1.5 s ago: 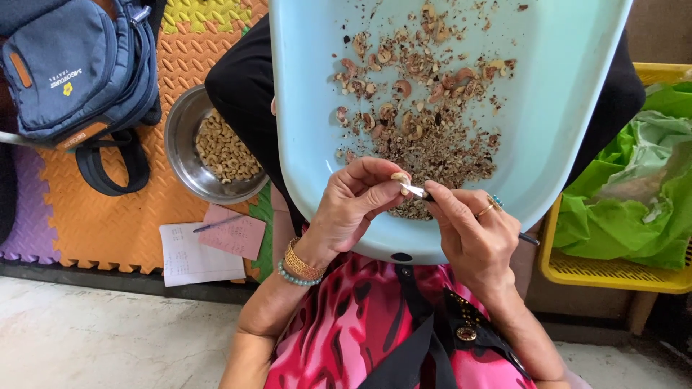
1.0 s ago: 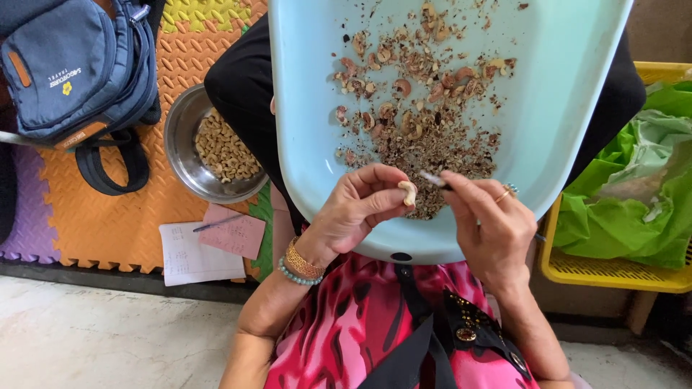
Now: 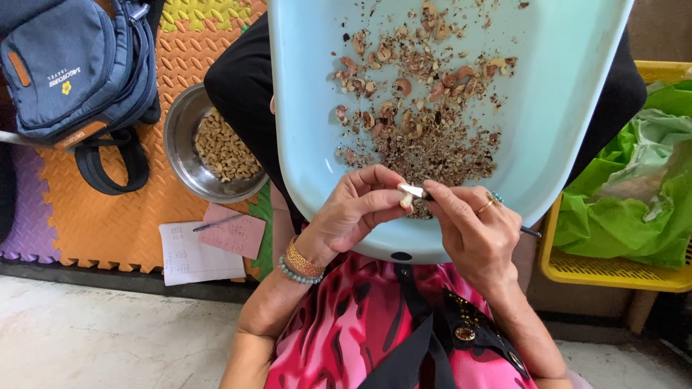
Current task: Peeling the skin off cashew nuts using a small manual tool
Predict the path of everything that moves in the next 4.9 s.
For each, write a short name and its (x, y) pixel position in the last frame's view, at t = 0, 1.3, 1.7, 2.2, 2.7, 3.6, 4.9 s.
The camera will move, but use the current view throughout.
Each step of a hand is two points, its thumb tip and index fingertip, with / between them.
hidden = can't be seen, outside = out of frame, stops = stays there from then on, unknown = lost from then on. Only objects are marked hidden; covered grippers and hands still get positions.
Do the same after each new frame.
pale cashew nut: (407, 199) (404, 185) (400, 179) (399, 177) (400, 175) (405, 177) (405, 182)
left hand: (399, 192)/(403, 183) (396, 186)/(400, 175) (392, 180)/(392, 170) (393, 176)/(389, 166) (395, 173)/(391, 167) (398, 175)/(395, 166) (399, 177)/(395, 169)

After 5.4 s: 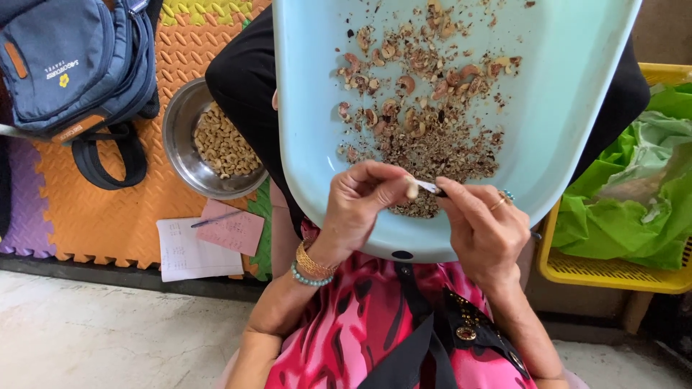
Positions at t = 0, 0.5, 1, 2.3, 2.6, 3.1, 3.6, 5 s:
pale cashew nut: (412, 189) (410, 175) (405, 179) (408, 187) (408, 189) (419, 188) (422, 202) (410, 178)
left hand: (408, 183)/(405, 173) (410, 195)/(403, 159) (407, 201)/(401, 166) (408, 201)/(409, 173) (409, 195)/(410, 172) (423, 195)/(419, 177) (421, 214)/(425, 196) (409, 193)/(409, 175)

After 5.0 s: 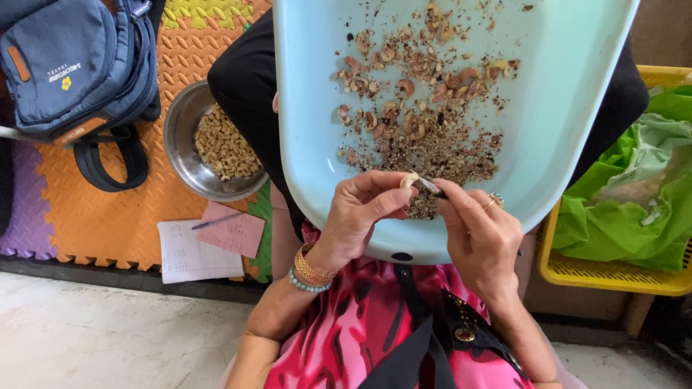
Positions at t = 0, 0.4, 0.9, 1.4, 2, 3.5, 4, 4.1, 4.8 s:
pale cashew nut: (409, 179) (408, 179) (405, 177) (409, 180) (416, 193) (418, 193) (417, 192) (414, 190) (406, 178)
left hand: (409, 194)/(408, 177) (410, 191)/(408, 173) (403, 192)/(405, 176) (410, 192)/(407, 174) (415, 205)/(413, 184) (411, 198)/(412, 181) (413, 191)/(416, 175) (408, 188)/(410, 171) (399, 178)/(397, 164)
right hand: (446, 197)/(437, 183) (438, 198)/(430, 183) (447, 195)/(437, 175) (438, 197)/(430, 181) (426, 196)/(425, 178) (431, 197)/(428, 182) (430, 203)/(427, 193) (442, 195)/(438, 181) (438, 201)/(431, 188)

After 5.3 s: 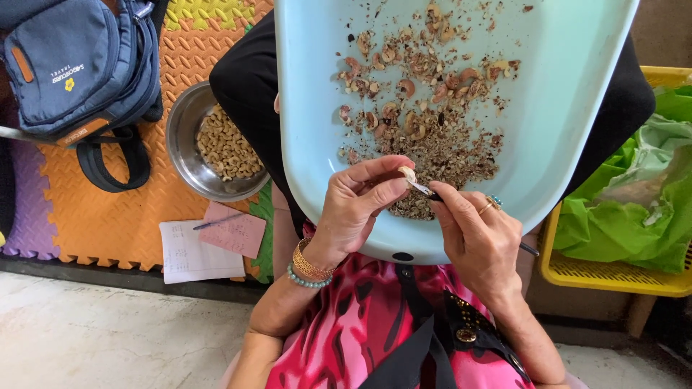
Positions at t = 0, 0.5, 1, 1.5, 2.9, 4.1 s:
pale cashew nut: (408, 174) (406, 174) (404, 174) (401, 182) (405, 182) (409, 189)
left hand: (405, 184)/(401, 159) (404, 184)/(402, 157) (398, 184)/(398, 159) (395, 189)/(393, 166) (403, 197)/(399, 167) (406, 202)/(401, 160)

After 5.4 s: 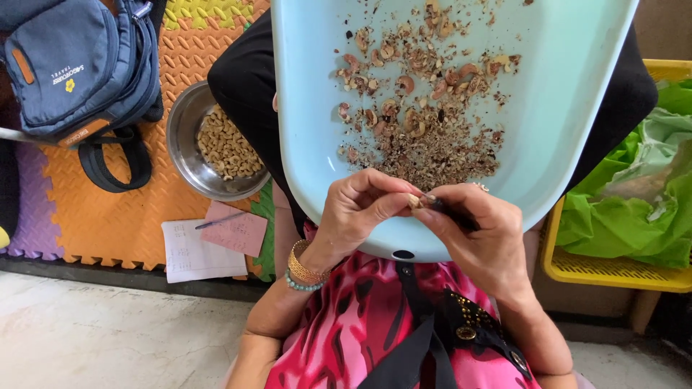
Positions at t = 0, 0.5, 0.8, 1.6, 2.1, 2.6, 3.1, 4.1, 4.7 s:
pale cashew nut: (413, 200) (412, 200) (408, 189) (407, 185) (405, 191) stops
left hand: (407, 198)/(408, 189) (411, 207)/(414, 185) (403, 193)/(410, 172) (406, 192)/(407, 175) (400, 198)/(404, 180) (410, 210)/(411, 180) stops
right hand: (423, 210)/(426, 199) (429, 201)/(425, 200) (442, 207)/(434, 194) (442, 204)/(438, 194) (441, 203)/(434, 190) (444, 201)/(440, 191) (443, 208)/(438, 195) (444, 199)/(435, 188) (442, 201)/(434, 189)

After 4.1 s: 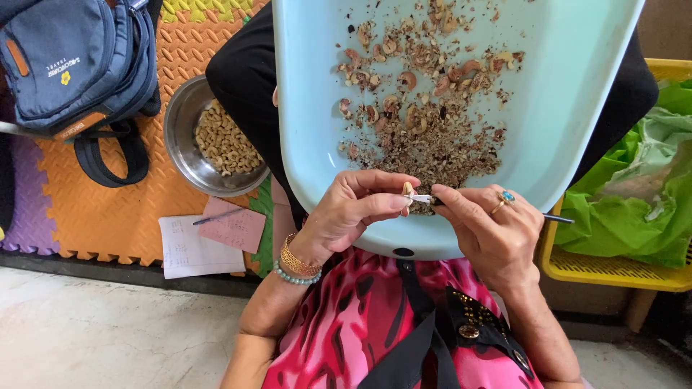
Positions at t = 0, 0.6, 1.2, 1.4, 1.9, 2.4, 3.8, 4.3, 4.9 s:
pale cashew nut: (408, 191) (407, 190) (406, 184) (407, 183) (407, 181) (415, 183) (407, 189) (383, 184) hidden
small black-handled peeling knife: (438, 200) (437, 200) (448, 197) (437, 200) (436, 198) (445, 200) (455, 198) (465, 195) (525, 165)
left hand: (404, 201)/(411, 177) (408, 206)/(413, 178) (406, 200)/(414, 175) (405, 199)/(411, 173) (408, 196)/(412, 173) (412, 197)/(418, 175) (407, 193)/(407, 177) (371, 189)/(383, 175) (272, 122)/(271, 124)
right hand: (445, 197)/(437, 186) (443, 199)/(436, 187) (450, 197)/(444, 185) (439, 201)/(436, 191) (442, 199)/(438, 188) (447, 199)/(445, 190) (438, 204)/(439, 178) (441, 193)/(443, 184) (511, 172)/(503, 157)

